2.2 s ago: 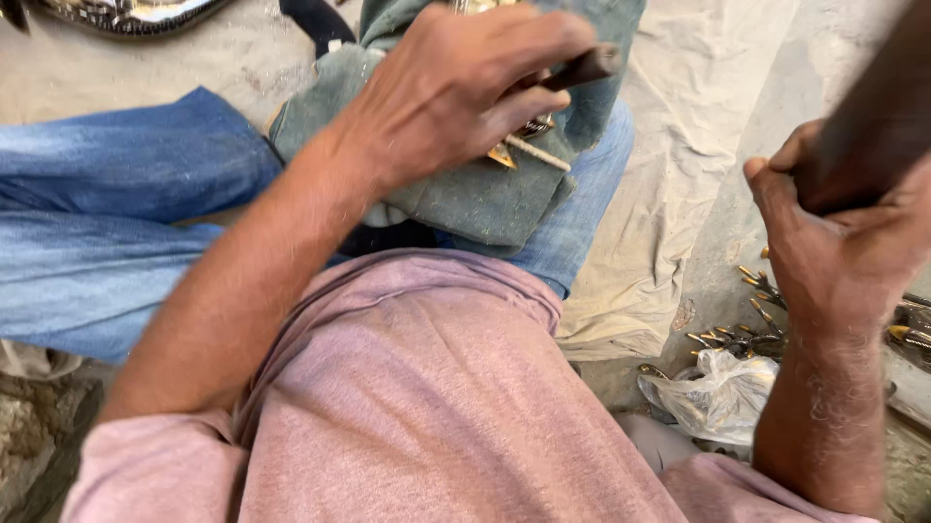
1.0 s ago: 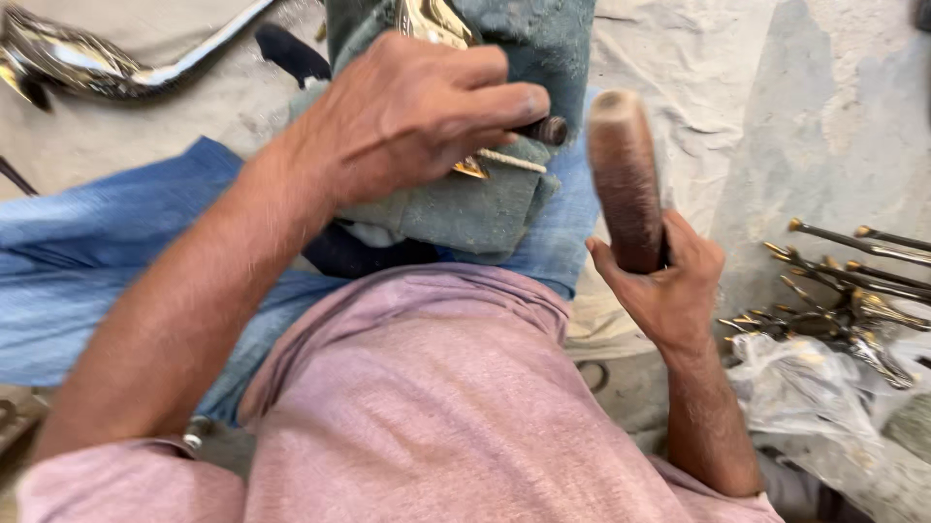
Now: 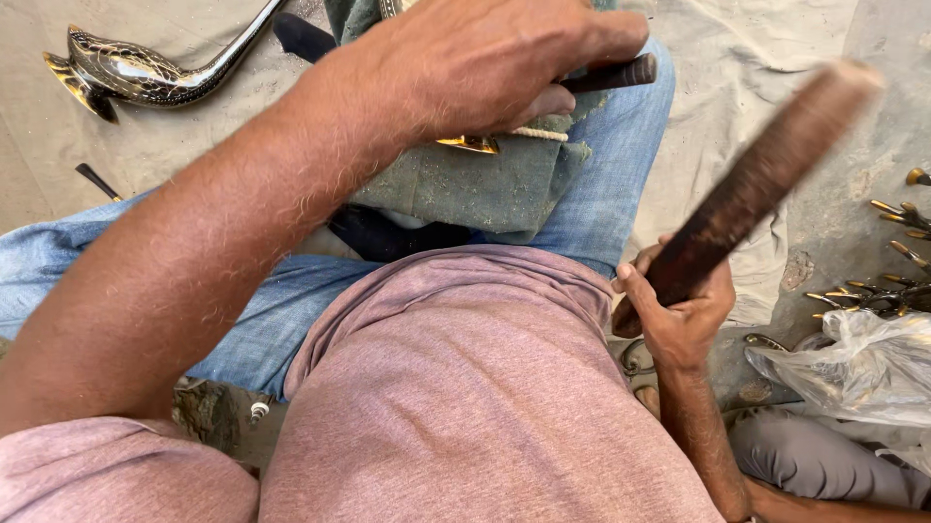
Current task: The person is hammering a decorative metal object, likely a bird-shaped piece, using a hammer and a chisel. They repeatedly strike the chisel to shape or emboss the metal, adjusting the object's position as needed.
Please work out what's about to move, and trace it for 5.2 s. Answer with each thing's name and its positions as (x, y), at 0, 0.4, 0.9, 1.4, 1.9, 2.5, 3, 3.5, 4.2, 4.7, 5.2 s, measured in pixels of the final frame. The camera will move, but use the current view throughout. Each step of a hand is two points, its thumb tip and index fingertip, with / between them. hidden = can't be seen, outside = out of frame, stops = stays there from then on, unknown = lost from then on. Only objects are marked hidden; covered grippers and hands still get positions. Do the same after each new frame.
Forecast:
dark metal chisel: (599, 76) (606, 122) (596, 106) (595, 108) (577, 96) (587, 111) (570, 90) (549, 62) (519, 52) outside (434, 13)
wooden mallet stick: (742, 196) (700, 216) (695, 218) (730, 208) (795, 227) (690, 194) (861, 246) (844, 196) outside outside outside
left hand: (571, 111)/(619, 51) (585, 96)/(600, 101) (574, 89)/(604, 80) (561, 90)/(591, 78) (546, 98)/(570, 74) (557, 76)/(579, 76) (535, 89)/(555, 65) (530, 98)/(555, 49) (490, 80)/(510, 37) (433, 28)/outside (465, 56)/outside
right hand: (618, 269)/(652, 239) (609, 267)/(645, 245) (609, 268)/(627, 258) (628, 258)/(651, 247) (641, 259)/(666, 250) (637, 259)/(670, 241) (676, 249)/(703, 241) (681, 247)/(708, 242) (772, 201)/(810, 195) (755, 108)/(804, 82) (815, 15)/outside

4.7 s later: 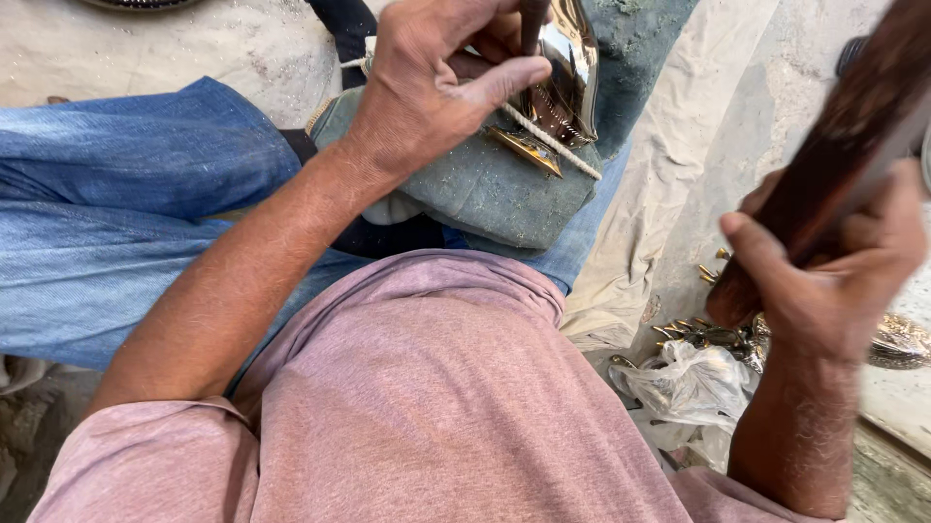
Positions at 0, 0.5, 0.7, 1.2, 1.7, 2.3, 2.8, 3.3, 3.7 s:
dark metal chisel: (531, 26) (544, 60) (547, 69) (535, 28) (533, 36) (530, 9) (526, 15) (643, 112) (626, 141)
wooden mallet stick: (836, 153) (814, 54) (757, 66) (913, 31) (819, 24) outside outside (744, 195) (643, 235)
left hand: (540, 72)/(535, 20) (549, 101)/(546, 43) (555, 100)/(550, 47) (542, 75)/(534, 1) (544, 80)/(537, 4) (545, 55)/outside (542, 60)/outside (609, 141)/(668, 79) (604, 139)/(646, 112)
right hand: (740, 207)/(772, 200) (806, 168)/(851, 147) (811, 161)/(861, 132) (815, 134)/(879, 86) (822, 123)/(899, 55) (825, 101)/(917, 12) (820, 103)/outside (649, 217)/(687, 184) (581, 274)/(608, 253)

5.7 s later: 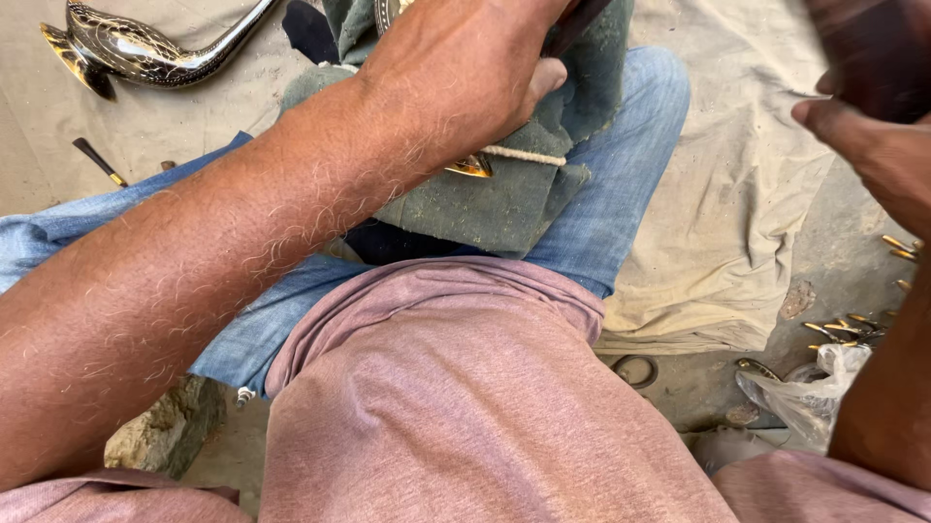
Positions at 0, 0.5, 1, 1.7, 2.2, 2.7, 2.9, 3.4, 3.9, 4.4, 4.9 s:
dark metal chisel: hidden (622, 77) (621, 110) (624, 115) (623, 110) (625, 111) (620, 111) (614, 101) (625, 97) stops
wooden mallet stick: (873, 51) (810, 157) (753, 213) (693, 213) (790, 242) (796, 228) (789, 223) (719, 201) (872, 264) (863, 179) (762, 181)
right hand: (794, 94)/(803, 96) (740, 188)/(800, 135) (642, 257)/(684, 240) (625, 262)/(650, 257) (646, 259)/(666, 253) (644, 255)/(669, 250) (643, 253)/(669, 250) (647, 249)/(673, 245) (684, 249)/(718, 249) (673, 241)/(702, 230) (674, 241)/(703, 239)

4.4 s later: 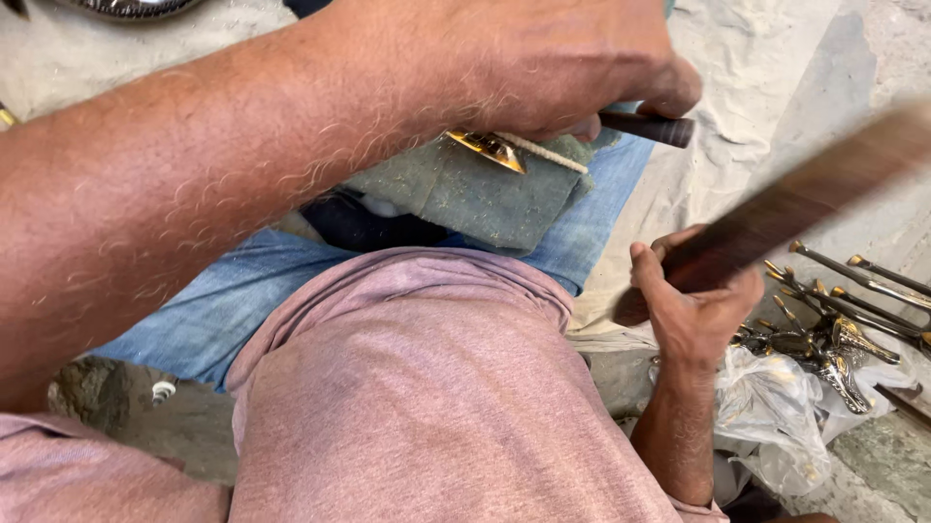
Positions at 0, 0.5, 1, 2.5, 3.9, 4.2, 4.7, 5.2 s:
dark metal chisel: (642, 126) (644, 127) (646, 126) (655, 125) (645, 107) (650, 104) (663, 99) (668, 97)
wooden mallet stick: (778, 215) (710, 209) (810, 241) (859, 253) outside (861, 200) outside outside
left hand: (606, 127)/(679, 102) (599, 131)/(671, 104) (615, 112)/(681, 97) (607, 101)/(660, 90) (624, 85)/(651, 85) (615, 95)/(653, 79) (629, 97)/(667, 62) (623, 116)/(691, 57)
right hand: (636, 251)/(660, 243) (638, 251)/(662, 251) (660, 252)/(683, 250) (736, 259)/(761, 260) (781, 239)/(859, 226) (793, 237)/(846, 256) (818, 233)/(865, 245) (851, 252)/outside

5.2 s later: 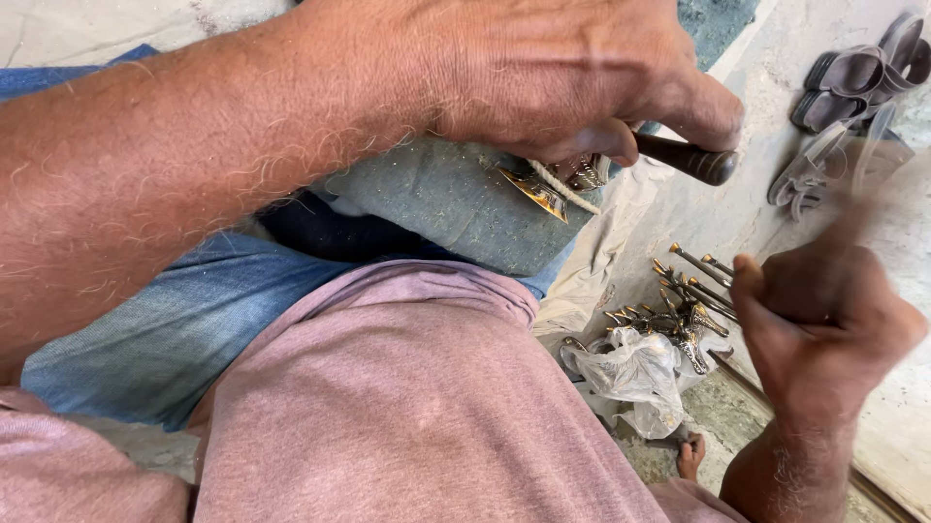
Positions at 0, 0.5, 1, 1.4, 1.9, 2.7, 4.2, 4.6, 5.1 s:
dark metal chisel: (678, 155) (685, 153) (692, 148) (702, 146) (707, 142) (707, 113) (619, 213) (615, 227) (459, 163)
wooden mallet stick: (822, 261) (870, 271) (892, 282) (914, 300) outside (883, 336) (629, 252) (599, 261) (535, 254)
left hand: (633, 161)/(704, 128) (638, 173)/(727, 134) (647, 164)/(729, 124) (655, 168)/(754, 123) (651, 166)/(747, 118) (656, 141)/(740, 86) (587, 213)/(624, 196) (606, 218)/(627, 212) (455, 179)/(472, 160)
right hand: (744, 271)/(791, 304) (766, 273)/(795, 287) (773, 276)/(806, 289) (824, 265)/(856, 267) (863, 293)/(898, 294) (827, 296)/(858, 283) (561, 293)/(600, 280) (570, 297)/(597, 293) (505, 290)/(536, 253)

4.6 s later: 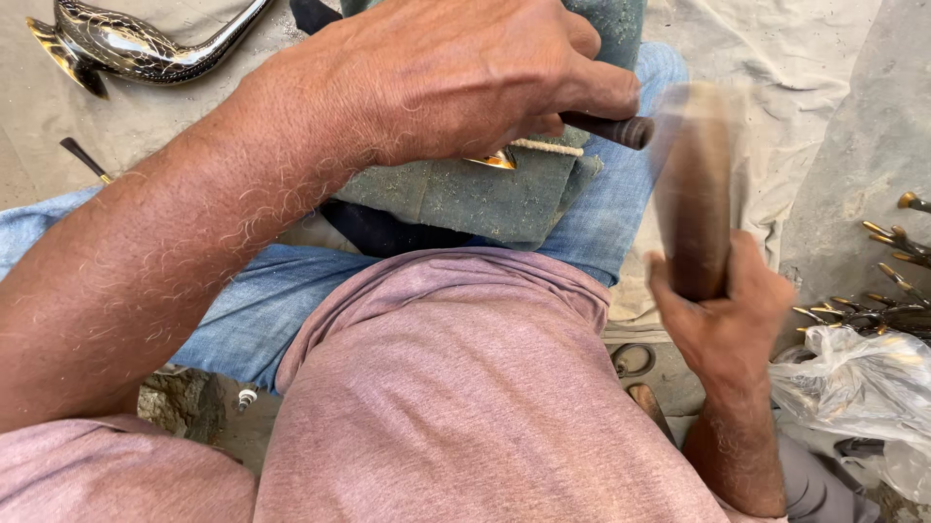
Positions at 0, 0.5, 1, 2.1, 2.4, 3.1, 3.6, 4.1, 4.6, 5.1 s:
dark metal chisel: (601, 126) (397, 111) (448, 147) (489, 253) (515, 256) outside outside outside outside outside
wooden mallet stick: (694, 203) (623, 219) hidden hidden hidden hidden outside outside outside outside
engraved brass bird figurine: (495, 158) (495, 158) (498, 37) (511, 18) stops
left hand: (579, 117)/(612, 100) (404, 130)/(407, 103) (435, 135)/(444, 116) (490, 279)/(502, 246) (486, 267)/(512, 240) (529, 2)/outside (569, 4)/outside (558, 18)/outside outside outside
right hand: (663, 260)/(698, 246) (589, 267)/(627, 217) (570, 187)/(593, 145) unknown

